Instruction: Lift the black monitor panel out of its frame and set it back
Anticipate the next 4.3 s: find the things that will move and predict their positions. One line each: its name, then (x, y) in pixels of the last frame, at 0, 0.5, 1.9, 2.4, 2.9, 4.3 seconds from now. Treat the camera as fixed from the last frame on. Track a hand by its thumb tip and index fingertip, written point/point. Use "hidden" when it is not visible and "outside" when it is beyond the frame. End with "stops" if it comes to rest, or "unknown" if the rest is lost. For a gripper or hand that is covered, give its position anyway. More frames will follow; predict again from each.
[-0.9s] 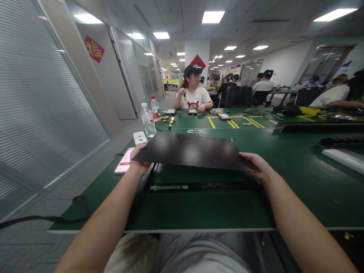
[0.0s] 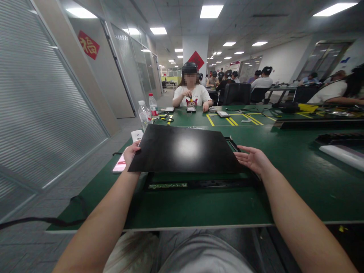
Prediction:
black monitor panel: (184, 148) (192, 150) (196, 154) stops
left hand: (141, 148)/(140, 142) (150, 148)/(149, 145) (163, 150)/(158, 149) (164, 152)/(160, 150) stops
right hand: (241, 150)/(237, 147) (244, 152)/(242, 149) (246, 153)/(244, 152) (246, 153)/(243, 153) (243, 156)/(241, 155) (244, 156)/(241, 156)

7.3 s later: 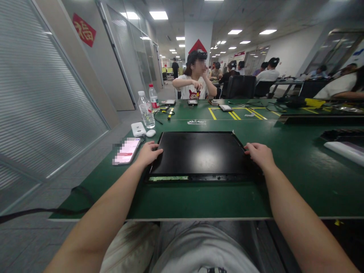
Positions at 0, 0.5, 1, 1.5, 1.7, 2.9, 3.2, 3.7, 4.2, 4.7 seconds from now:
left hand: (162, 150)/(161, 148) (162, 151)/(161, 149) (162, 152)/(161, 150) (166, 155)/(164, 148) (167, 161)/(167, 152) (162, 175)/(170, 154) (162, 174)/(171, 154) (163, 173)/(171, 154) (157, 153)/(159, 150) (155, 153)/(160, 150)

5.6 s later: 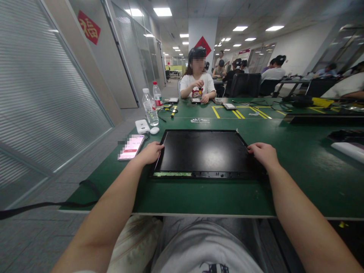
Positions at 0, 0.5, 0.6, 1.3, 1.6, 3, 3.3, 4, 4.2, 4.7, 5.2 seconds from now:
left hand: (159, 151)/(165, 147) (158, 150)/(164, 147) (158, 150)/(164, 148) (159, 150)/(162, 142) (159, 150)/(160, 148) (160, 149)/(164, 146) (161, 150)/(164, 145) (160, 148)/(162, 147) (161, 147)/(163, 145) (162, 141)/(161, 136) (166, 141)/(160, 135)
right hand: (251, 148)/(247, 150) (249, 147)/(248, 149) (249, 147)/(247, 149) (254, 146)/(251, 145) (249, 150)/(247, 148) (253, 156)/(244, 149) (252, 156)/(245, 149) (249, 153)/(244, 148) stops

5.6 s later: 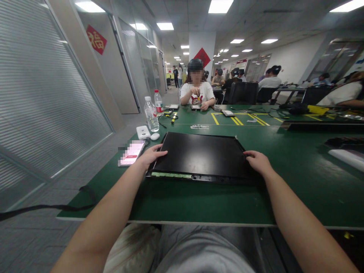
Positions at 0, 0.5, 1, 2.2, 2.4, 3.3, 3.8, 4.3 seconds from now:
black monitor panel: (202, 153) (202, 153) (202, 151) (209, 146) (207, 147) hidden hidden (271, 142)
left hand: (169, 153)/(166, 145) (168, 152)/(166, 143) (169, 150)/(167, 141) (163, 141)/(165, 139) (162, 141)/(164, 141) (165, 154)/(166, 152) (167, 156)/(168, 154) (167, 157)/(169, 156)
right hand: (248, 158)/(243, 154) (247, 158)/(244, 152) (246, 158)/(243, 152) (257, 144)/(251, 145) (251, 147)/(245, 150) unknown

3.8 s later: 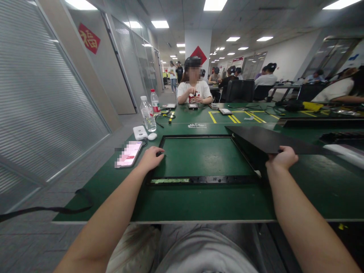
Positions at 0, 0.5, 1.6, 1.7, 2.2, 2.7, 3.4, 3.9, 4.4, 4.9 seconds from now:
black monitor panel: hidden (267, 139) (265, 139) (265, 139) (265, 139) (250, 136) (213, 138) (201, 146) (192, 146) (194, 148)
left hand: (165, 156)/(165, 154) (165, 157)/(167, 156) (165, 157)/(167, 156) (165, 157)/(167, 156) (165, 157)/(167, 156) (164, 155)/(165, 152) (151, 138)/(157, 139) (154, 142)/(158, 138) (150, 140)/(152, 132) (156, 143)/(156, 138)

